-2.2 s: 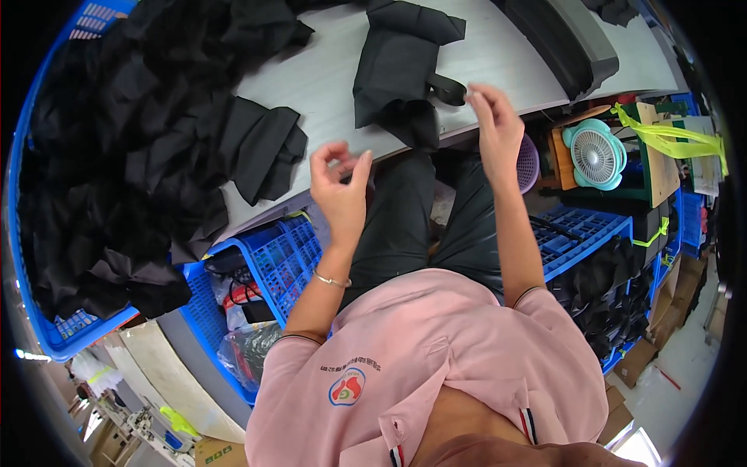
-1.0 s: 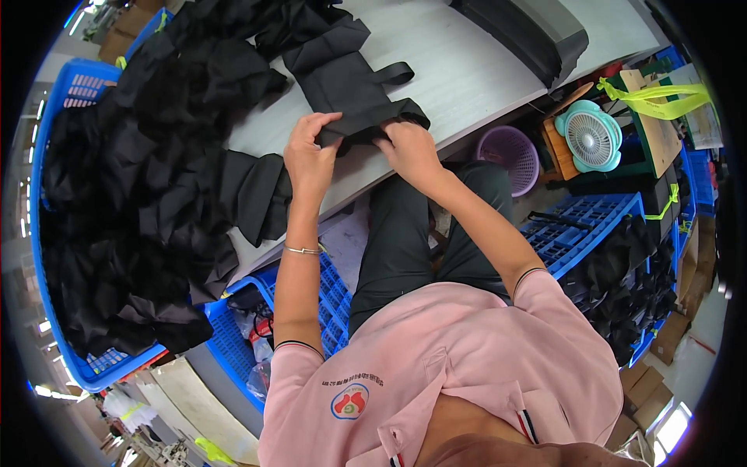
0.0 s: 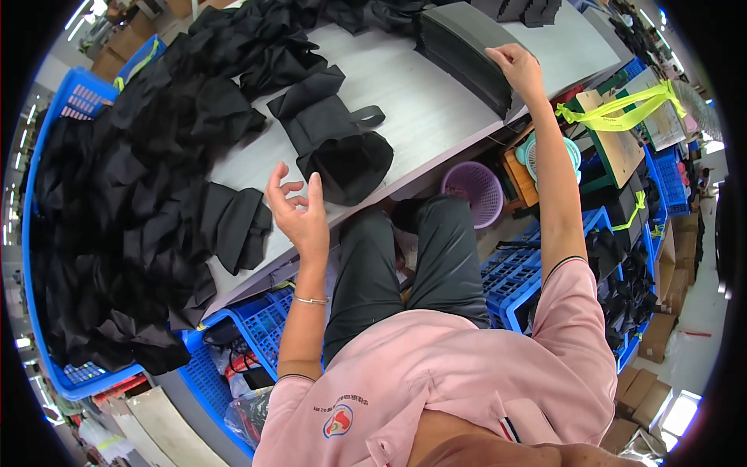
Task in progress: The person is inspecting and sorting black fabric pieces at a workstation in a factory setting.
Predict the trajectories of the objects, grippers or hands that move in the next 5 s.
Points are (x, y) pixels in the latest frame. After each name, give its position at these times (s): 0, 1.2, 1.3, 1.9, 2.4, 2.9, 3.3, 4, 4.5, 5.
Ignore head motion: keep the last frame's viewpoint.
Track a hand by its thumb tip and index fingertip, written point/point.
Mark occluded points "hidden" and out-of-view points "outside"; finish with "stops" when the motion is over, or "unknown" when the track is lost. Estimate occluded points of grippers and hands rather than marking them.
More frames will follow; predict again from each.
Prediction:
black fabric pouch with strap loop: (328, 133) (328, 133) (328, 133) (328, 133) (337, 125) (388, 155) (410, 155) (424, 177) (412, 164) (392, 138)
stiff dark gray insert sheet: (481, 32) (449, 245) (445, 245) (391, 220) (385, 210) (407, 244) (423, 246) hidden hidden hidden
left hand: (318, 176)/(284, 164) (435, 236)/(468, 230) (451, 242)/(467, 229) (356, 213)/(351, 198) (361, 193)/(371, 179) (387, 262)/(390, 235) (394, 228)/(379, 191) (410, 245)/(418, 213) (376, 242)/(367, 211) (378, 228)/(384, 217)
right hand: (490, 53)/(493, 55) (460, 285)/(458, 269) (464, 289)/(464, 274) (426, 258)/(421, 234) (400, 223)/(396, 194) (410, 208)/(404, 187) (429, 199)/(421, 185) (438, 200)/(426, 189) (407, 206)/(413, 184) (375, 217)/(374, 191)

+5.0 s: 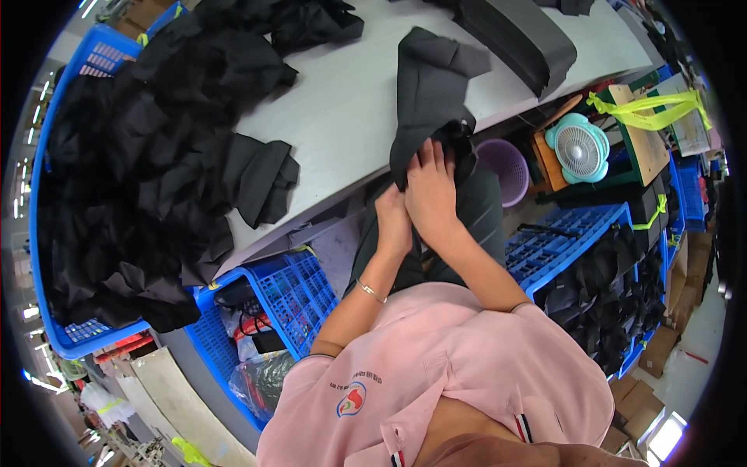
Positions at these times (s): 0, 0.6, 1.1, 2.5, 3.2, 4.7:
black fabric pouch with strap loop: (432, 99) (413, 121) (393, 181) (420, 214) (437, 218) (418, 205)
left hand: (409, 190)/(416, 179) (395, 188)/(374, 174) (371, 192)/(377, 182) (419, 218)/(409, 202) (425, 226)/(419, 209) (370, 198)/(374, 192)
right hand: (408, 178)/(408, 151) (403, 185)/(401, 177) (404, 248)/(409, 243) (445, 217)/(458, 212) (467, 224)/(459, 219) (472, 228)/(471, 212)

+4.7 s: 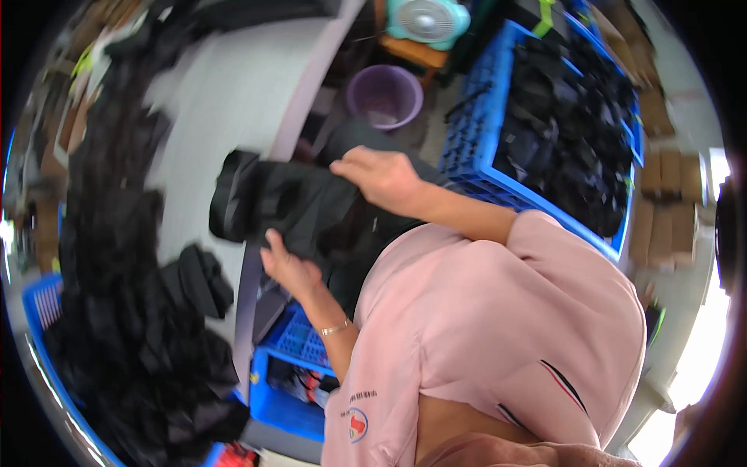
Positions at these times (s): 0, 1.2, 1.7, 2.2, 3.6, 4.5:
black fabric pouch with strap loop: (196, 280) (196, 280) (196, 280) (196, 280) (376, 173) (353, 174)
left hand: (269, 230)/(271, 221) outside (247, 333)/(215, 330) (211, 271)/(197, 275) (420, 224)/(422, 229) (307, 215)/(268, 211)
right hand: (359, 176)/(340, 168) (589, 189)/(607, 197) (427, 124)/(424, 103) (289, 240)/(273, 241) (312, 156)/(294, 139) (307, 195)/(295, 184)

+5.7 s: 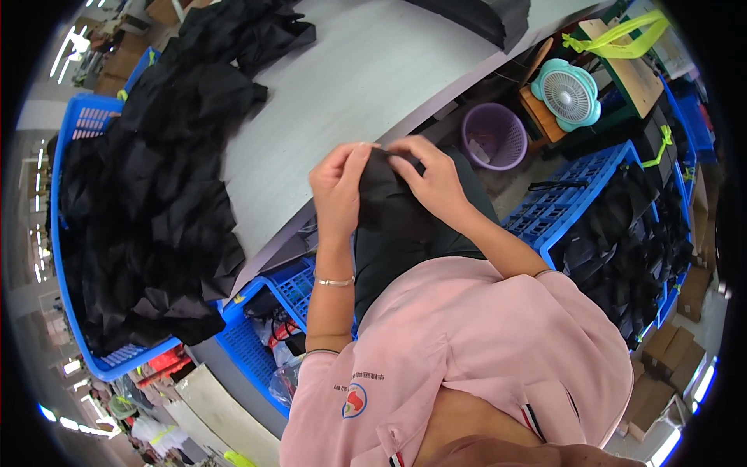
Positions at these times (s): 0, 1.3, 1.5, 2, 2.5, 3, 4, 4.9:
black fabric pouch with strap loop: (391, 196) (352, 232) (364, 220) (361, 214) (370, 219) (386, 227) (329, 121) (332, 123)
left hand: (361, 147)/(371, 150) (356, 166)/(346, 148) (363, 163)/(358, 150) (382, 196)/(373, 165) (385, 209)/(378, 185) (398, 234)/(394, 211) (319, 198)/(331, 195) (335, 152)/(330, 134)
right hand: (398, 163)/(400, 144) (408, 212)/(405, 210) (410, 172)/(404, 179) (397, 181)/(384, 155) (405, 183)/(402, 154) (415, 183)/(416, 180) (390, 83)/(393, 63) (376, 128)/(365, 121)

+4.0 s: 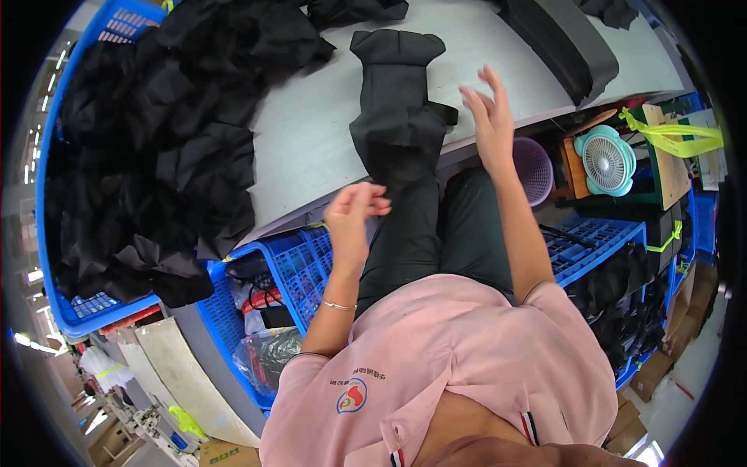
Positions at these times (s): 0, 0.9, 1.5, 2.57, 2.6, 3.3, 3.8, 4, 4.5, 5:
black fabric pouch with strap loop: (399, 107) (402, 111) (383, 85) (384, 84) (384, 84) (384, 84) (384, 84) (384, 84) (384, 84) (383, 71)
stiff dark gray insert sheet: (584, 37) (584, 37) (584, 37) (584, 37) (564, 17) (491, 146) (451, 286) (428, 266) (425, 228) (450, 186)
left hand: (362, 185)/(373, 185) (397, 143)/(394, 121) (359, 130)/(347, 122) (451, 429)/(509, 449) (450, 427)/(506, 445) (474, 204)/(491, 195) (501, 218)/(519, 217) (480, 230)/(495, 212) (452, 225)/(462, 200) (384, 145)/(393, 123)
right hand: (475, 96)/(482, 77) (444, 134)/(433, 122) (446, 123)/(445, 123) (579, 43)/(588, 34) (580, 43)/(587, 35) (501, 170)/(506, 161) (506, 258)/(503, 264) (502, 269)/(501, 270) (459, 249)/(466, 221) (470, 214)/(475, 184)

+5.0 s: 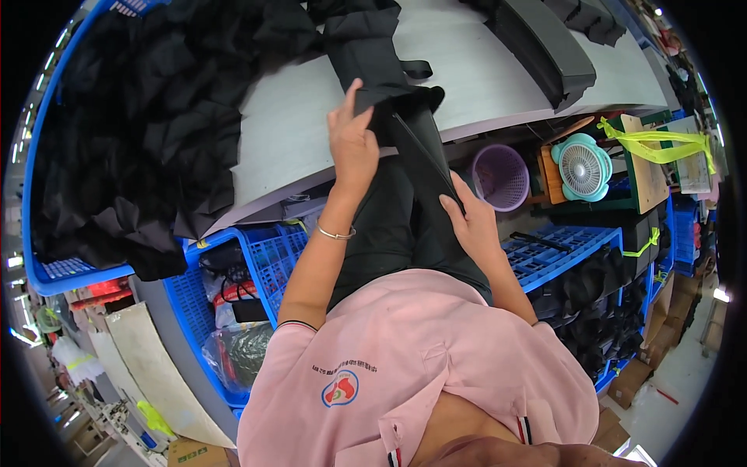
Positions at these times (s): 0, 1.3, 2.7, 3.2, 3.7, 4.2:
black fabric pouch with strap loop: (371, 64) (453, 115) (418, 116) (440, 101) (410, 113) (412, 127)
stiff dark gray insert sheet: (427, 163) (446, 206) hidden hidden hidden hidden
left hand: (366, 132)/(376, 112) (418, 188)/(433, 152) (371, 195)/(368, 162) (400, 185)/(406, 164) (409, 193)/(410, 180) (380, 215)/(376, 213)
right hand: (445, 200)/(451, 172) (470, 147)/(453, 135) (430, 162)/(428, 143) (398, 172)/(399, 156) (389, 174)/(390, 159) (396, 196)/(402, 189)

